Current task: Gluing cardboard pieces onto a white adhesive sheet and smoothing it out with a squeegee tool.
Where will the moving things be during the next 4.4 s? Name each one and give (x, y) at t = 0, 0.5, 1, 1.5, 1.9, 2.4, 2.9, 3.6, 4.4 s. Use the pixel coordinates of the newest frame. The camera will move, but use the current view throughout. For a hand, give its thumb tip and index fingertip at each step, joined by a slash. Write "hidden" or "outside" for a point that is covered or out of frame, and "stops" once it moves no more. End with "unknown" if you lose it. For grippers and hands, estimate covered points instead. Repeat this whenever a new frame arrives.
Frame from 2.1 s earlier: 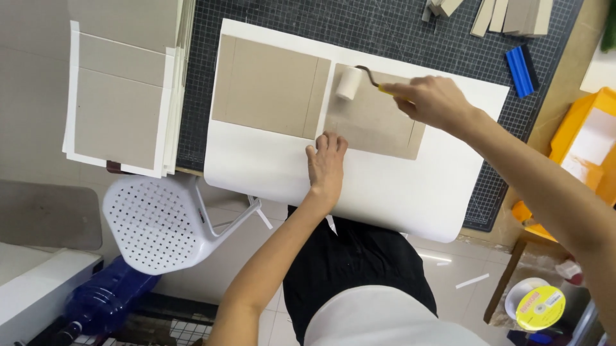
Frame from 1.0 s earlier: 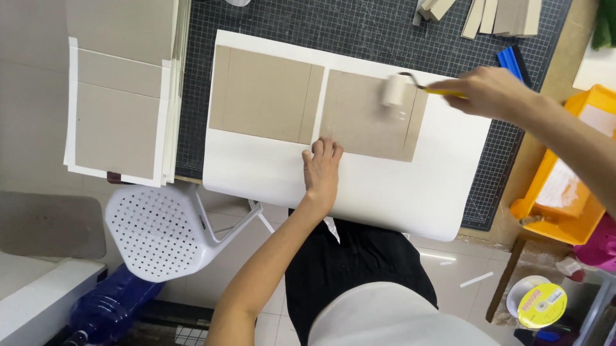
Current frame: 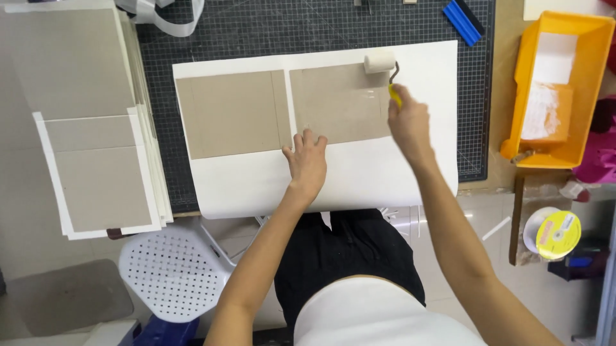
small paint roller with yellow handle: (390, 77) (386, 106) (390, 137) (365, 93) (343, 96) (313, 97) (305, 113) (317, 155) (348, 128)
left hand: (314, 154)/(323, 145) (313, 153)/(322, 143) (313, 155)/(322, 142) (313, 157)/(321, 142) (312, 158)/(320, 142) (313, 162)/(320, 144) (307, 163)/(317, 148) (302, 93)/(314, 91) (301, 97)/(313, 94)
right hand: (392, 101)/(392, 87) (390, 134)/(389, 121) (390, 165)/(391, 152) (368, 125)/(366, 108) (348, 122)/(346, 110) (316, 129)/(314, 114) (298, 143)/(307, 135) (323, 191)/(321, 162) (383, 137)/(365, 128)

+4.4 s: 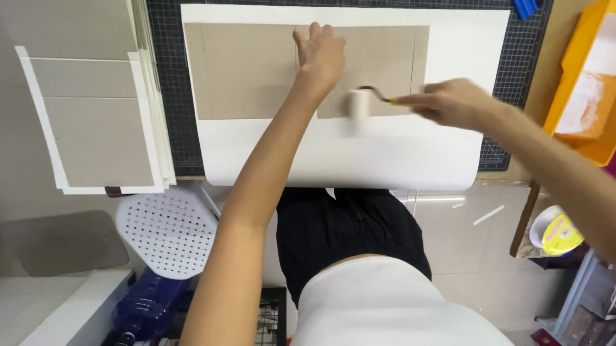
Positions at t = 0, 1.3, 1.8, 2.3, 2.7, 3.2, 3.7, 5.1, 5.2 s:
small paint roller with yellow handle: (377, 99) (500, 26) (439, 39) (392, 107) (352, 107) (550, 111) outside stops
left hand: (326, 57)/(338, 54) (327, 126)/(340, 112) (330, 128)/(339, 110) (326, 130)/(338, 111) (313, 136)/(325, 109) (308, 139)/(321, 113) (316, 116)/(311, 93) (325, 122)/(308, 79) (326, 122)/(310, 78)
right hand: (414, 113)/(395, 100) (433, 74)/(430, 60) (410, 82)/(411, 65) (385, 142)/(384, 124) (364, 139)/(363, 118) (499, 140)/(507, 125) (494, 102)/(496, 84) (428, 81)/(427, 73) (429, 81)/(427, 72)

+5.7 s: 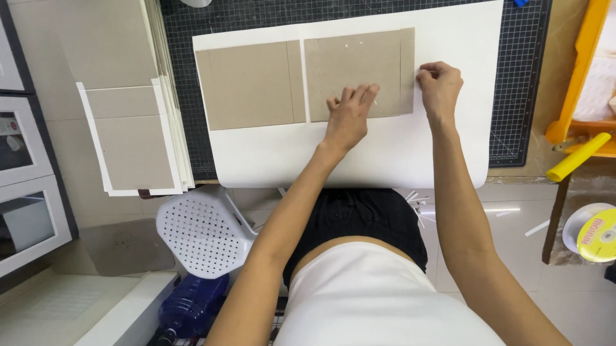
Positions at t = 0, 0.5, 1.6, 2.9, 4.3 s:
small paint roller with yellow handle: (595, 145) (595, 145) (595, 145) (433, 110) (538, 127)
narrow gray cardboard strip: (407, 71) (411, 69) (422, 77) (415, 76) (415, 76)
left hand: (347, 118)/(376, 90) (358, 110)/(373, 88) (383, 140)/(386, 132) (403, 145)/(415, 120) (373, 142)/(375, 127)
right hand: (425, 76)/(417, 70) (417, 75)/(418, 71) (425, 80)/(427, 75) (428, 149)/(432, 129) (538, 173)/(543, 144)

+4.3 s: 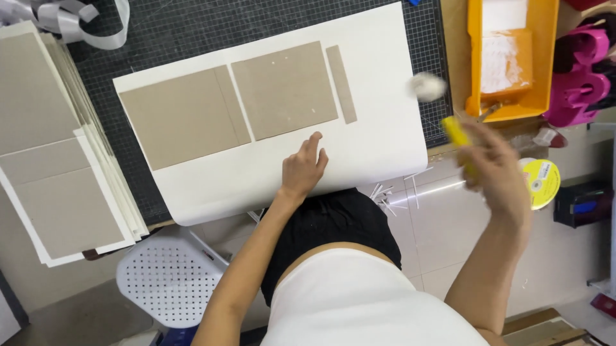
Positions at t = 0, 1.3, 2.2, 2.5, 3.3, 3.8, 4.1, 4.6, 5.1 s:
small paint roller with yellow handle: (443, 113) (345, 97) (369, 123) (522, 89) (502, 118) stops
left hand: (321, 151)/(319, 137) (347, 152)/(349, 155) (354, 145)/(355, 126) (349, 150)/(351, 125) (240, 139)/(241, 116) stops
right hand: (463, 150)/(461, 124) (353, 126)/(355, 109) (386, 150)/(388, 131) (511, 102)/(497, 104) (352, 98)/(353, 93) (350, 99)/(350, 95) stops

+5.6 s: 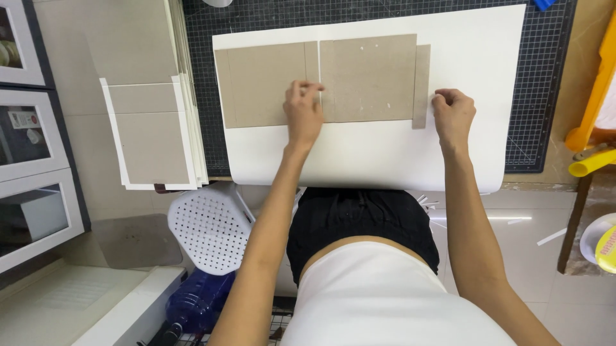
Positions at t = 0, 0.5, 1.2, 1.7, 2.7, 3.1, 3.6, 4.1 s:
narrow gray cardboard strip: (421, 86) (423, 87) (449, 94) (455, 113) (437, 74) (428, 79) stops
left hand: (311, 105)/(321, 91) (354, 104)/(370, 89) (419, 136)/(428, 130) (412, 152)/(416, 137) (404, 96)/(418, 56) (403, 96)/(422, 53) stops
right hand: (437, 100)/(436, 93) (429, 95)/(429, 91) (447, 108)/(442, 104) (528, 102)/(542, 82) (437, 113)/(442, 104) (425, 117)/(431, 107) (425, 115)/(431, 104) (427, 115)/(436, 95)

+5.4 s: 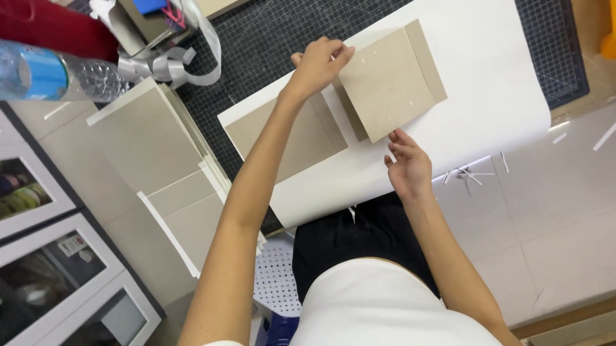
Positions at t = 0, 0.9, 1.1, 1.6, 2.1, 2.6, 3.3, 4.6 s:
large gray cardboard panel: (383, 85) (406, 77) (391, 82) (390, 82) (390, 81) (390, 84) (379, 85) (373, 80)
narrow gray cardboard strip: (425, 62) (445, 59) (437, 58) (435, 57) (434, 57) (432, 59) (432, 63) (426, 59)
left hand: (351, 47)/(346, 67) (403, 11)/(409, 24) (397, 22)/(401, 32) (394, 35)/(396, 31) (392, 43)/(397, 33) (382, 66)/(395, 33) (389, 67)/(399, 42) (415, 83)/(409, 53)
right hand: (395, 148)/(395, 130) (439, 111)/(424, 128) (427, 111)/(414, 126) (424, 104)/(412, 120) (425, 102)/(410, 120) (425, 103)/(412, 120) (417, 36)/(425, 15) (427, 84)/(440, 69)

